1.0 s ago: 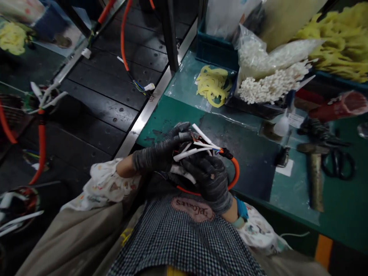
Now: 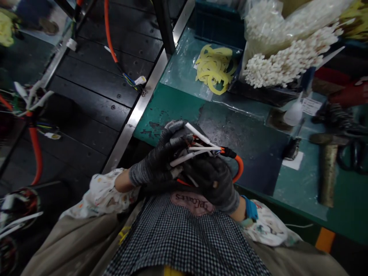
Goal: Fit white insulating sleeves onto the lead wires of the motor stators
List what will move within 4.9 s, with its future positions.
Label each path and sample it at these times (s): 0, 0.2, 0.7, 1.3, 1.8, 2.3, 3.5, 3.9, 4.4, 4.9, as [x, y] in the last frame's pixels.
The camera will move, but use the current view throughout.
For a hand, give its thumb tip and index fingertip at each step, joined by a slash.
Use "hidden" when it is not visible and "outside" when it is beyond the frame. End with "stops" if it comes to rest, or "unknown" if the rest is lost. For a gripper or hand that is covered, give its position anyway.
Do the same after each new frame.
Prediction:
motor stator with orange cable: [189, 152] [191, 151] [200, 151] [201, 151] [211, 147] [213, 138] [198, 123] [198, 125] stops
thin white cable tie: hidden hidden hidden hidden hidden hidden hidden [222, 139] [209, 157] [202, 126]
left hand: [183, 163]/[191, 138] [186, 164]/[197, 139] [189, 167]/[209, 147] [204, 176]/[193, 140] [210, 161]/[213, 132] [207, 150]/[217, 119] [185, 138]/[198, 133] [199, 142]/[199, 137] [200, 143]/[200, 137] [201, 144]/[206, 136]
right hand: [191, 174]/[184, 170] [207, 166]/[200, 159] [201, 161]/[211, 132] [206, 163]/[203, 152] [216, 159]/[215, 154] [209, 147]/[206, 136] [318, 94]/[322, 96] [265, 138]/[264, 141] [233, 185]/[226, 180] unknown

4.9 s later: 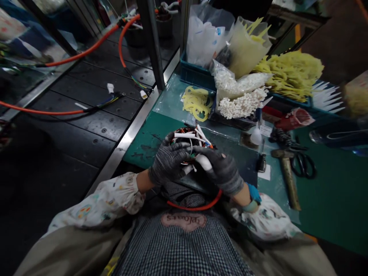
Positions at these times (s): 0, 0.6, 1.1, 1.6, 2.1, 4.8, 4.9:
thin white cable tie: [191, 147] [192, 151] [193, 155] hidden hidden [203, 133] [203, 133]
left hand: [192, 163]/[195, 156] [192, 162]/[195, 157] [193, 160]/[194, 157] [194, 160]/[193, 157] [173, 156]/[186, 158] [184, 165]/[184, 155] [183, 164]/[184, 155]

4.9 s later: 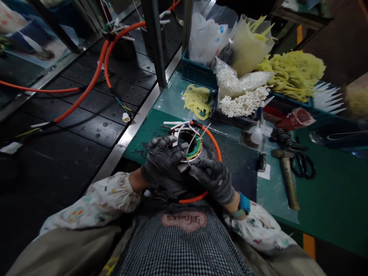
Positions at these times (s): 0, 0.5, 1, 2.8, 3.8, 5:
motor stator with orange cable: [186, 146] [185, 147] [186, 147] [186, 143] [189, 169] [214, 148]
small translucent glue bottle: [256, 136] [256, 136] [256, 136] hidden [203, 183] [228, 162]
thin white cable tie: [205, 131] [208, 130] [206, 131] [202, 132] [210, 173] hidden
thin white cable tie: [189, 164] hidden hidden [188, 166] [200, 201] [220, 181]
left hand: [184, 162]/[185, 153] [185, 160]/[184, 154] [183, 160]/[185, 154] [191, 135]/[188, 126] [184, 178]/[193, 156] [233, 141]/[222, 141]
right hand: [194, 174]/[195, 169] [190, 142]/[184, 142] [189, 154]/[188, 152] unknown

